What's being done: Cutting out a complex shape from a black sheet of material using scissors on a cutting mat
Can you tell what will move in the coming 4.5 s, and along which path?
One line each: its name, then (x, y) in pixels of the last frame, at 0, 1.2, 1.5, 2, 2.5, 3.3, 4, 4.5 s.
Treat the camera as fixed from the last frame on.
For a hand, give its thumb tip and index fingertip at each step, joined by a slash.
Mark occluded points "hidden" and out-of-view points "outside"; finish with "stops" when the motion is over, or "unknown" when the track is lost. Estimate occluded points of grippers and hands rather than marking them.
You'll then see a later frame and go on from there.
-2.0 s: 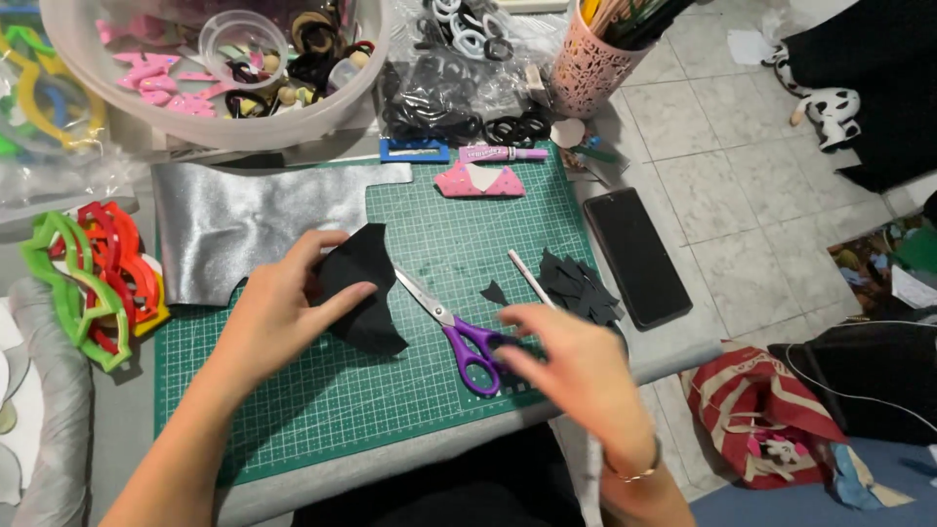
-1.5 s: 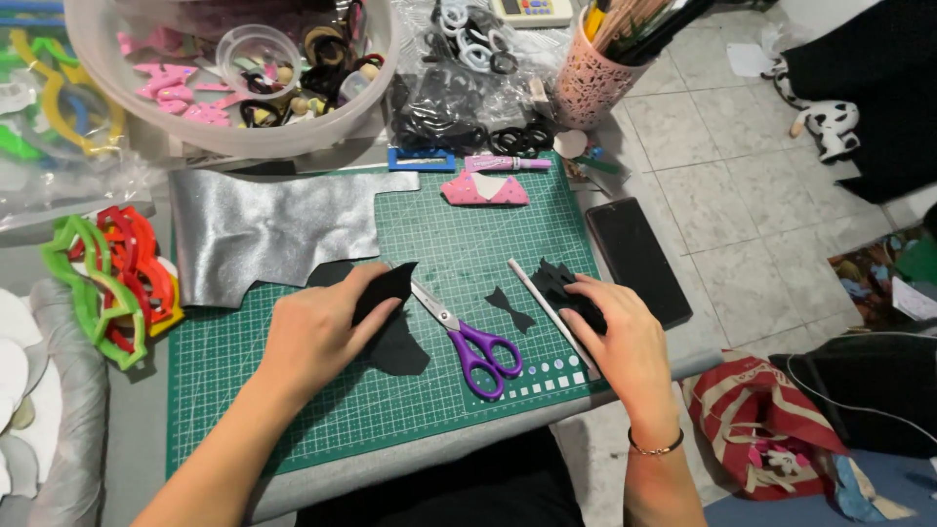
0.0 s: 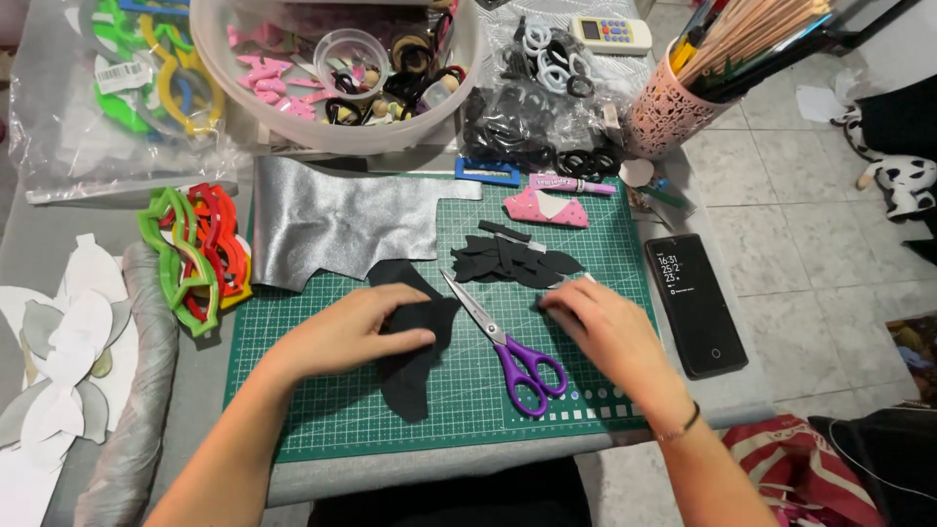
purple-handled scissors: (501, 341) (569, 278) (503, 256) (532, 238) (522, 242) (452, 330) stops
large black sheet piece: (414, 344) (436, 282) (434, 280) (437, 254) (428, 268) (360, 250) stops
small black bow cutout: (545, 305) (541, 274) stops
left hand: (433, 336)/(435, 310) (400, 245)/(424, 263) (395, 242)/(416, 258) (451, 277)/(448, 264) (458, 290)/(463, 286) (405, 254)/(409, 280) (409, 260)/(418, 249) (409, 259)/(415, 257)
right hand: (550, 313)/(545, 304) (540, 320)/(546, 299) (473, 315)/(493, 291) (468, 272)/(504, 265) (465, 285)/(495, 274) (427, 398)/(428, 365) (420, 386)/(433, 361) (420, 387)/(435, 361)

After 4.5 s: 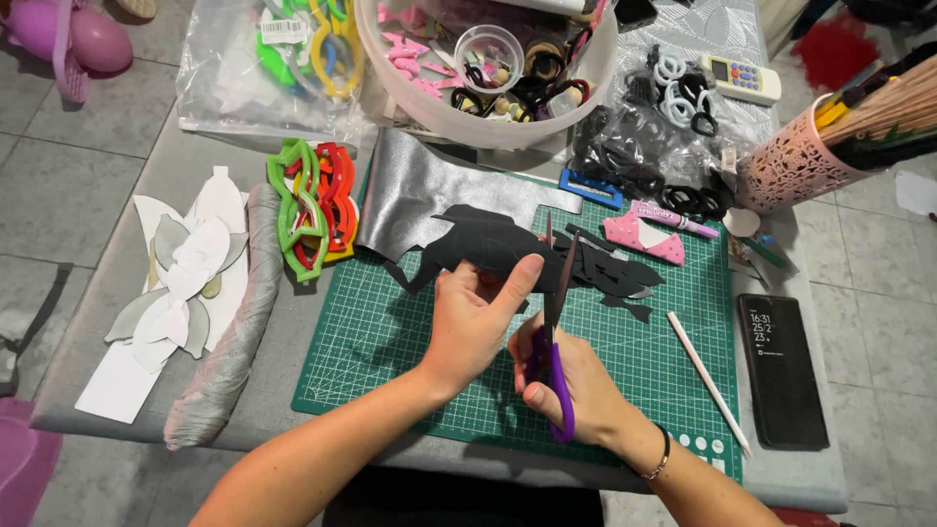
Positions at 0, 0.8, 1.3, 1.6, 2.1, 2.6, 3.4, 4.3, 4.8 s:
purple-handled scissors: (549, 335) (554, 338) (553, 339) (561, 344) (583, 385) (591, 406) (588, 407) (594, 441) (607, 419)
large black sheet piece: (488, 249) (486, 248) (487, 250) (503, 253) (523, 318) (533, 335) (537, 336) (535, 291) (556, 297)
left hand: (535, 263)/(535, 262) (536, 265)/(533, 268) (535, 268)/(531, 275) (538, 264)/(539, 266) (577, 324)/(556, 397) (582, 351)/(567, 401) (588, 350)/(564, 408) (561, 340)/(550, 331) (570, 357)/(551, 348)
right hand: (528, 391)/(525, 368) (528, 388)/(536, 372) (528, 389)/(538, 376) (534, 398)/(543, 386) (563, 448)/(547, 437) (570, 468)/(544, 467) (555, 451)/(552, 455) (595, 511)/(564, 479) (625, 493)/(586, 464)

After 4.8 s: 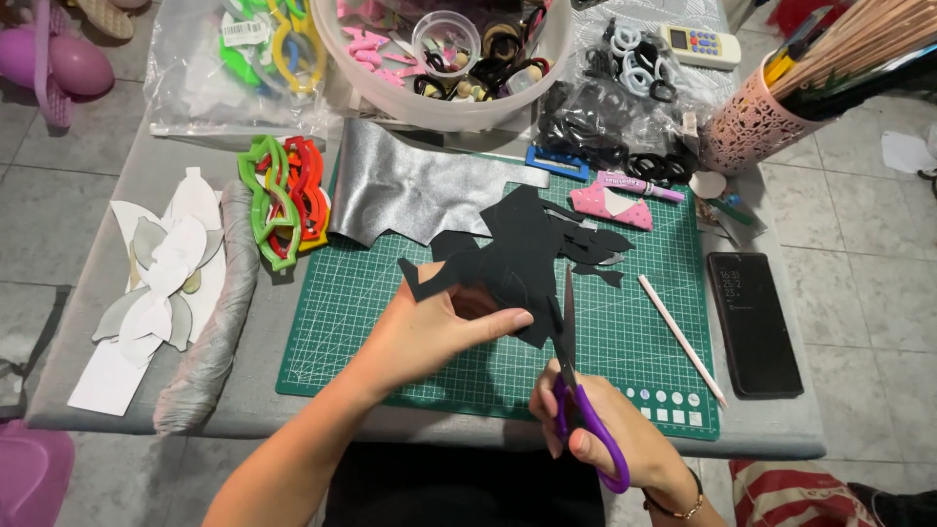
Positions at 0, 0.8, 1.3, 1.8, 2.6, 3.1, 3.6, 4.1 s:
large black sheet piece: (512, 263) (535, 266) (538, 268) (536, 271) (543, 273) (551, 276) (553, 279) (547, 286)
left hand: (528, 319)/(512, 313) (534, 331)/(489, 313) (531, 335)/(486, 312) (528, 338)/(503, 310) (528, 345)/(478, 305) (532, 348)/(492, 306) (532, 353)/(486, 305) (528, 331)/(471, 298)
right hand: (578, 437)/(554, 422) (559, 445)/(557, 428) (550, 452)/(561, 435) (554, 448)/(559, 432) (561, 446)/(566, 430) (575, 445)/(574, 425) (571, 454)/(583, 428) (561, 446)/(570, 429)

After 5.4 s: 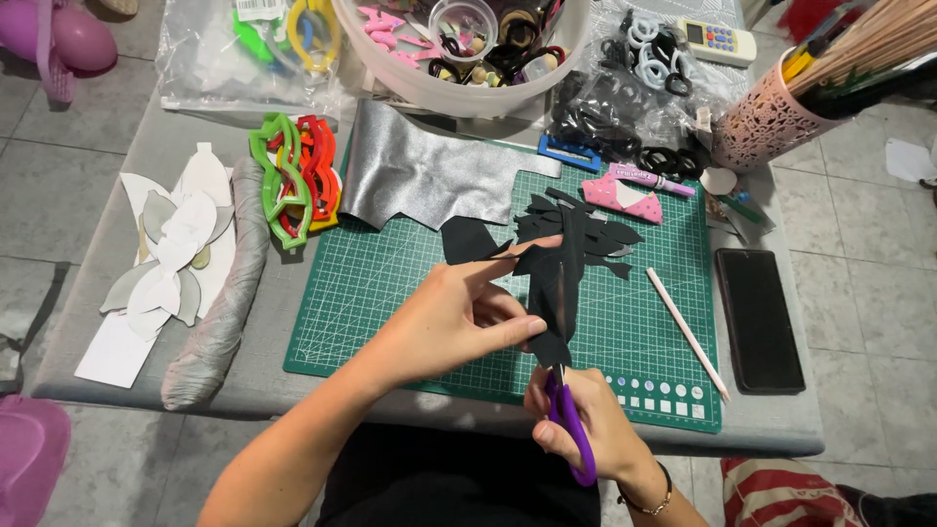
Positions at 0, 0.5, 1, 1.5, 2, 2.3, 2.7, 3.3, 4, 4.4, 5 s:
large black sheet piece: (552, 287) (542, 293) (553, 297) (555, 297) (563, 295) (560, 296) (562, 298) (563, 302) (572, 306) (592, 320) (568, 319)
left hand: (542, 329)/(560, 240) (542, 300)/(529, 312) (539, 313)/(540, 309) (539, 315)/(530, 310) (554, 317)/(544, 336) (549, 313)/(528, 341) (553, 319)/(540, 340) (552, 319)/(526, 339) (557, 330)/(537, 344) (559, 329)/(554, 337) (546, 320)/(542, 317)
right hand: (533, 427)/(552, 418) (531, 427)/(547, 417) (548, 437)/(541, 419) (542, 434)/(543, 418) (540, 427)/(539, 409) (539, 422)/(545, 418) (546, 423)/(547, 420) (540, 425)/(557, 420) (539, 419)/(562, 419) (545, 419)/(554, 411) (566, 438)/(559, 411)

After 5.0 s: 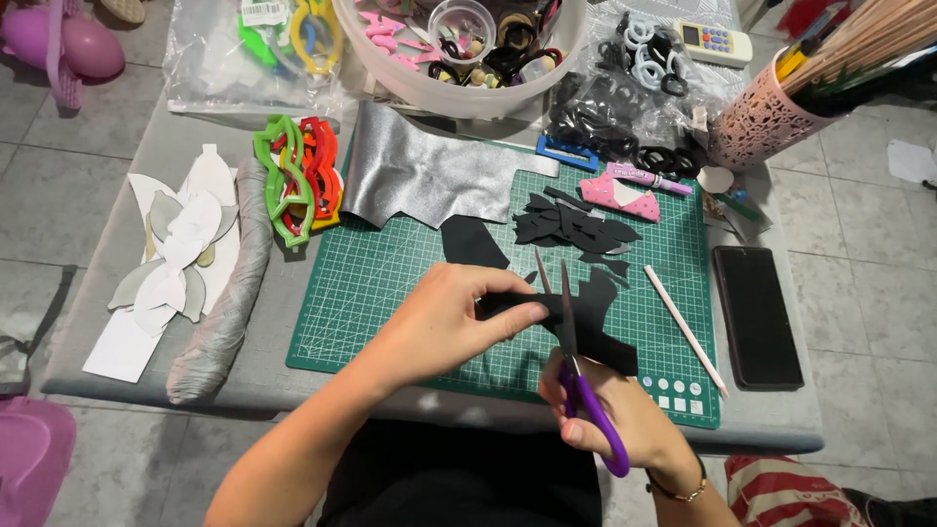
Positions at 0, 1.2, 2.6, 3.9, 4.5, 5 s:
purple-handled scissors: (571, 363) (580, 366) (552, 372) (593, 310) (565, 365) (549, 371)
large black sheet piece: (564, 312) (553, 313) (552, 329) (515, 328) (536, 308) (550, 315)
left hand: (542, 312)/(539, 310) (541, 317)/(543, 320) (545, 327)/(540, 339) (523, 341)/(525, 329) (539, 308)/(531, 310) (542, 314)/(536, 315)
right hand: (562, 427)/(556, 403) (571, 434)/(581, 414) (527, 434)/(526, 415) (539, 335)/(545, 333) (540, 409)/(526, 398) (528, 420)/(522, 404)

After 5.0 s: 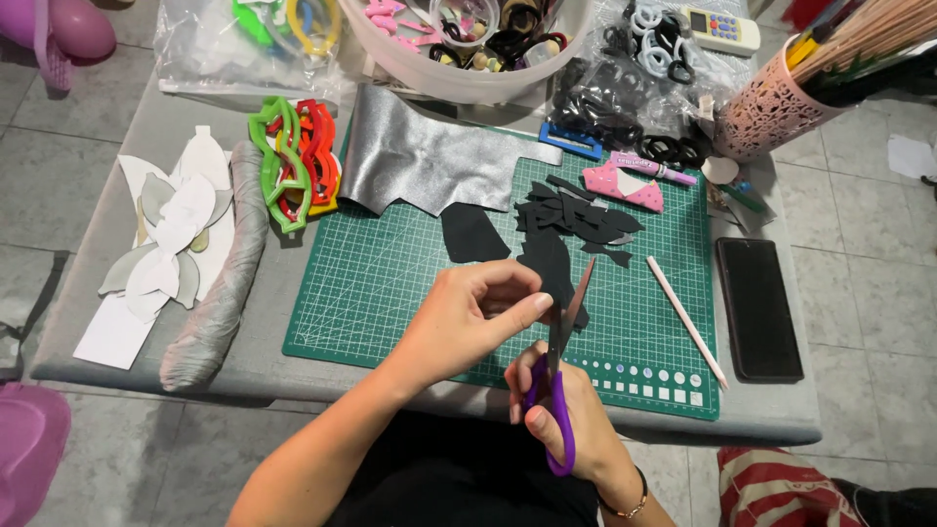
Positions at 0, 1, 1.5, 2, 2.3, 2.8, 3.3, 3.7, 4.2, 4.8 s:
purple-handled scissors: (553, 363) (562, 372) (563, 373) (566, 377) (567, 373) (568, 370) (570, 372) (565, 370) (557, 366) (554, 362)
left hand: (547, 305)/(540, 306) (553, 317)/(547, 317) (558, 322)/(553, 327) (555, 320)/(555, 323) (558, 329)/(556, 334) (554, 331)/(555, 333) (556, 330)/(555, 333) (552, 319)/(552, 322) (551, 321)/(552, 327) (559, 303)/(548, 308)
right hand: (532, 412)/(524, 395) (539, 423)/(542, 413) (544, 425)/(542, 413) (540, 425)/(553, 419) (542, 425)/(546, 415) (545, 432)/(552, 422) (544, 424)/(551, 412) (540, 422)/(545, 413) (529, 415)/(535, 404) (522, 408)/(538, 404)

